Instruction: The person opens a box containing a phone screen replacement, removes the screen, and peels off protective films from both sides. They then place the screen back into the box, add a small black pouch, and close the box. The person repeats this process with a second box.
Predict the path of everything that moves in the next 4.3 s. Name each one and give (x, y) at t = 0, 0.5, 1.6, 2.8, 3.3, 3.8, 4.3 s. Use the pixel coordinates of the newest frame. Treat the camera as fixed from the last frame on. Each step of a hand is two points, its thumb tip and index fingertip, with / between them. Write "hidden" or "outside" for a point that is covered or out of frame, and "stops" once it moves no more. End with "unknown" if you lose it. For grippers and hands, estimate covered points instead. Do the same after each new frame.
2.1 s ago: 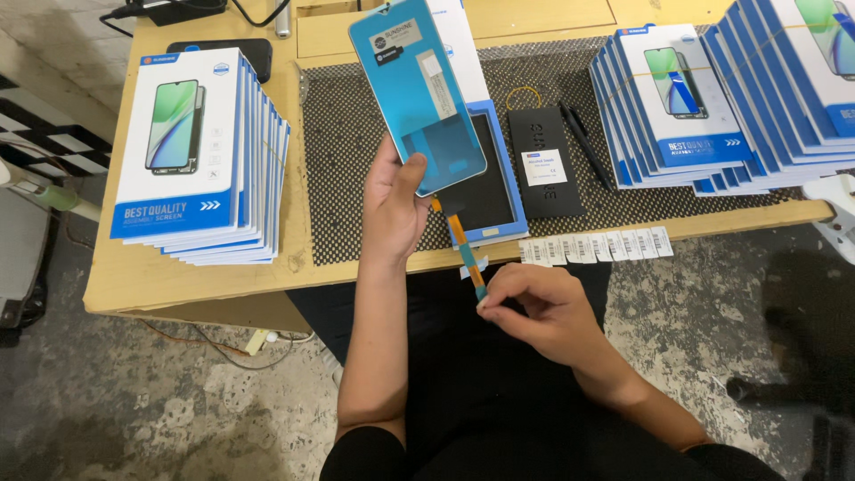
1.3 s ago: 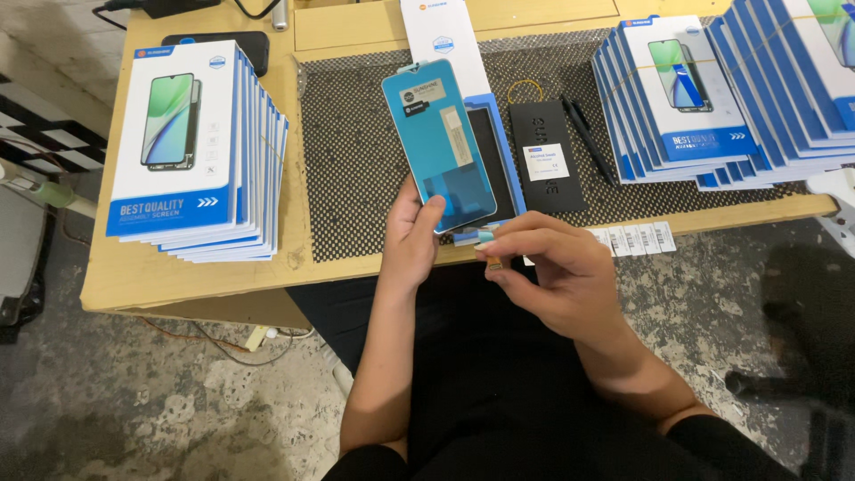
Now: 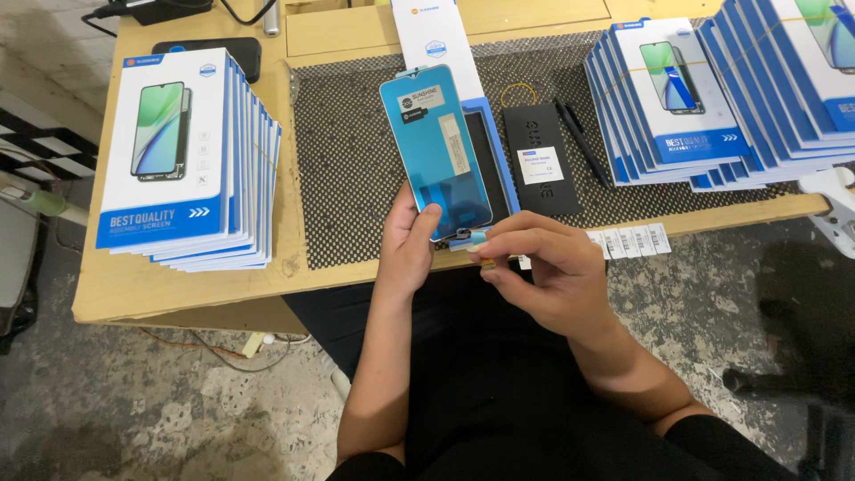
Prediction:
phone screen with blue film: (436, 151) (452, 164) (454, 180) (452, 178) (423, 167) (439, 160) (454, 163)
left hand: (431, 202)/(431, 165) (427, 209)/(424, 166) (468, 265)/(439, 184) (463, 257)/(433, 181) (423, 221)/(398, 171) (449, 212)/(416, 152) (448, 209)/(438, 153)
right hand: (480, 270)/(480, 251) (473, 215)/(474, 212) (468, 191)/(468, 184) (463, 185)/(504, 120) (459, 212)/(465, 167) (432, 251)/(487, 169) (431, 252)/(467, 162)

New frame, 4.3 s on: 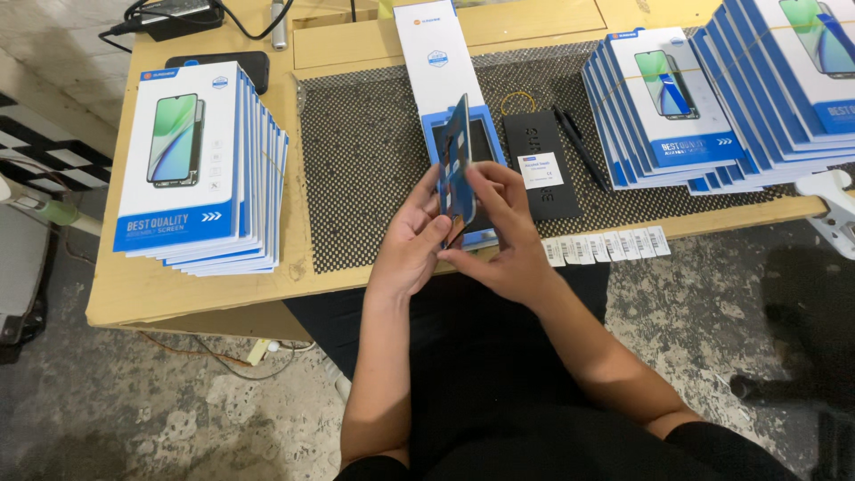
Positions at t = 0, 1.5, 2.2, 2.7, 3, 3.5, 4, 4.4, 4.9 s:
phone screen with blue film: (456, 171) (455, 165) (450, 176) (461, 186) (468, 193) (466, 194) (442, 168) (439, 176) (449, 176)
left hand: (450, 215)/(440, 162) (458, 256)/(442, 160) (483, 279)/(439, 158) (489, 292)/(454, 170) (490, 292)/(456, 175) (490, 286)/(449, 171) (472, 246)/(384, 165) (480, 268)/(459, 186) (476, 257)/(476, 208)
right hand: (434, 257)/(468, 169) (457, 260)/(454, 236) (457, 245)/(456, 230) (464, 215)/(461, 194) (474, 212)/(469, 174) (471, 220)/(469, 161) (466, 206)/(485, 138) (461, 217)/(446, 172) (462, 206)/(443, 171)

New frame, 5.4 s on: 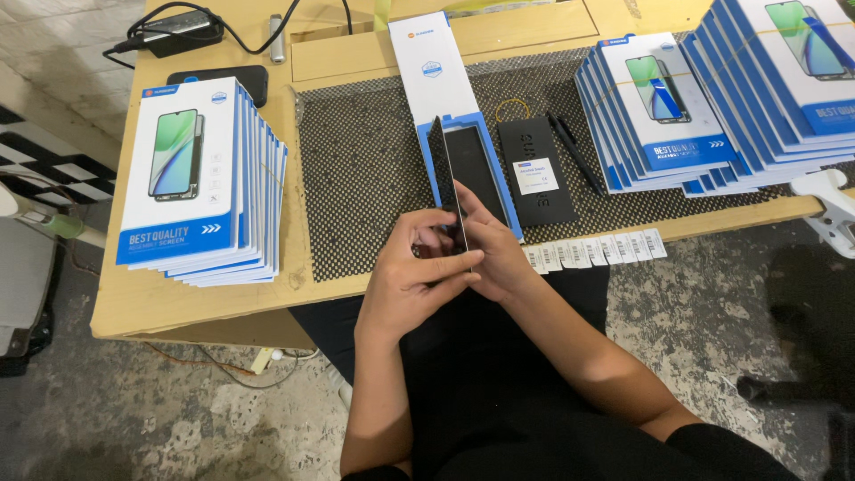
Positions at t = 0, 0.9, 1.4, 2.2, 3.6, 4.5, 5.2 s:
phone screen with blue film: (449, 190) (455, 214) (456, 224) (512, 241) (464, 189) (477, 204) (477, 204)
left hand: (479, 272)/(479, 253) (465, 232)/(467, 215) (455, 180)/(455, 161) (553, 300)/(556, 295) (468, 238)/(421, 167) (472, 250)/(451, 188) (470, 251)/(448, 190)
right hand: (452, 224)/(443, 178) (457, 235)/(452, 182) (456, 252)/(449, 185) (498, 227)/(464, 152) (502, 203)/(510, 139) (514, 135)/(514, 111) (495, 159)/(494, 147)

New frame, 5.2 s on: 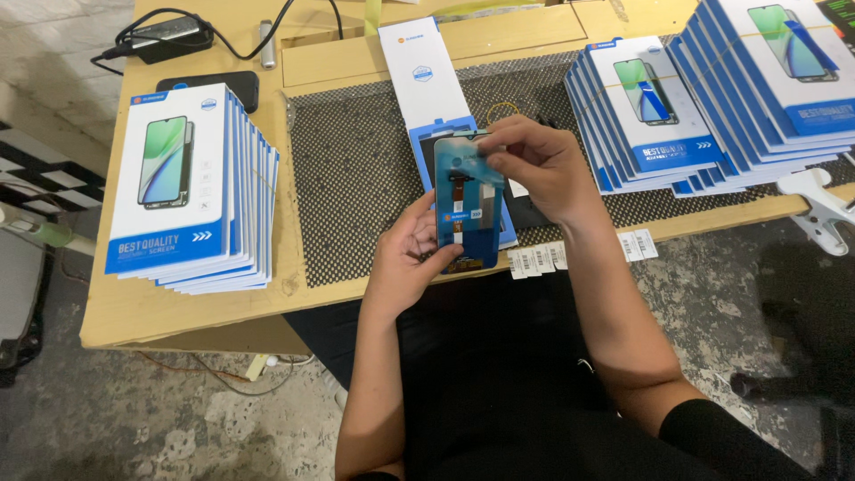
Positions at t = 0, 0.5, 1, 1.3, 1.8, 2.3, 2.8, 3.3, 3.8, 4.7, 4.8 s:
phone screen with blue film: (468, 203) (461, 199) (446, 190) (446, 188) (450, 194) (443, 195) (446, 196) (447, 193) (443, 191) (449, 194) (451, 195)
white barcode sticker: (645, 243) (645, 243) (645, 243) (645, 243) (645, 243) (645, 243) (639, 230) (435, 191) stops
left hand: (462, 251)/(439, 190) (463, 247)/(433, 185) (448, 240)/(412, 180) (418, 236)/(409, 184) (446, 242)/(411, 174) (442, 246)/(409, 176) (445, 247)/(411, 182) (446, 243)/(412, 176) (446, 240)/(413, 175) (446, 243)/(418, 179) (449, 244)/(419, 179)
right hand: (484, 158)/(484, 146) (479, 192)/(477, 186) (469, 248)/(467, 245) (463, 251)/(460, 248) (484, 271)/(479, 244) (665, 246)/(659, 263) (642, 233)/(637, 233) (426, 190)/(448, 189) (427, 190)/(448, 192) (425, 193)/(488, 93) (429, 192)/(492, 88)

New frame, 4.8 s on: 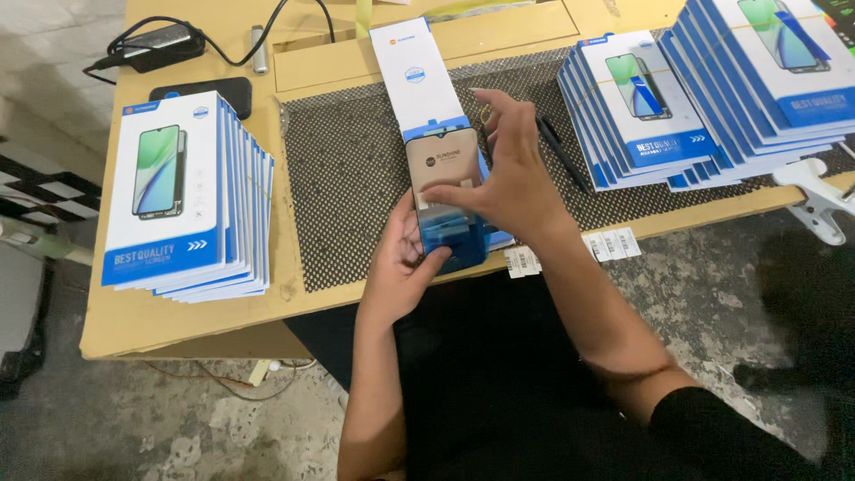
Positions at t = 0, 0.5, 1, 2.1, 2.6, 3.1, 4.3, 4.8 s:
phone screen with blue film: (448, 200) (438, 203) (439, 203) (433, 209) stops
black pen: (564, 156) (555, 143) (588, 144) (515, 208) (512, 219) (505, 219) (510, 223) (525, 214)
white barcode sticker: (434, 196) (427, 198) (426, 198) (421, 205) stops
left hand: (447, 250)/(415, 186) (441, 252)/(400, 190) (444, 249)/(403, 185) (434, 249)/(403, 196) (429, 252)/(403, 192) stops
right hand: (426, 199)/(485, 94) (554, 187)/(550, 157) (574, 195)/(622, 87) (473, 227)/(473, 207) (432, 218)/(443, 218) (429, 212)/(439, 216) (435, 214)/(447, 217) (449, 212)/(463, 214)

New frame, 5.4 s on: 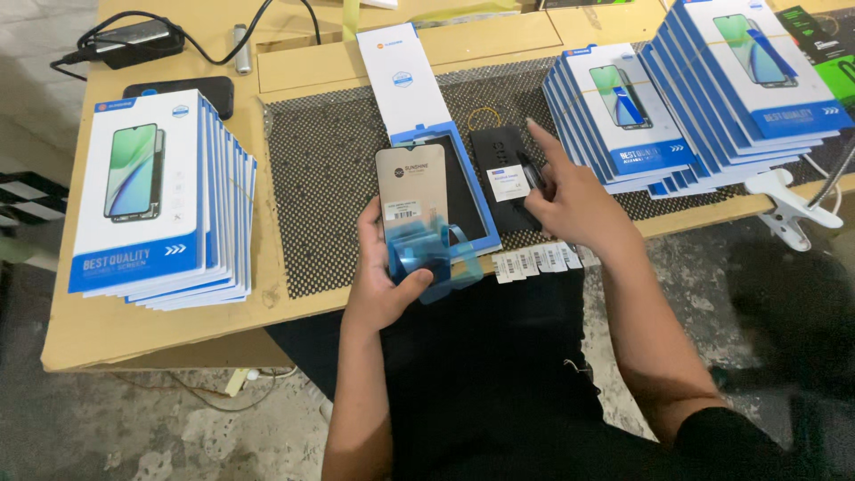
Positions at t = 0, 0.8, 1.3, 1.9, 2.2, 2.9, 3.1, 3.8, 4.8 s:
phone screen with blue film: (415, 223) (414, 224) (414, 218) (415, 215) (418, 216) (416, 213) (420, 217) (401, 200) (445, 177)
left hand: (432, 279)/(386, 201) (434, 278)/(388, 197) (366, 267)/(385, 193) (406, 258)/(387, 199) (402, 257)/(384, 201) (403, 253)/(387, 201) (403, 255)/(393, 203) (410, 244)/(373, 192) (425, 216)/(410, 174)
right hand: (538, 198)/(532, 132) (538, 184)/(530, 165) (489, 276)/(478, 260) (457, 251)/(438, 220) (464, 250)/(432, 214) (460, 239)/(439, 219) (466, 205)/(451, 182) (433, 271)/(419, 232) (485, 223)/(479, 172)

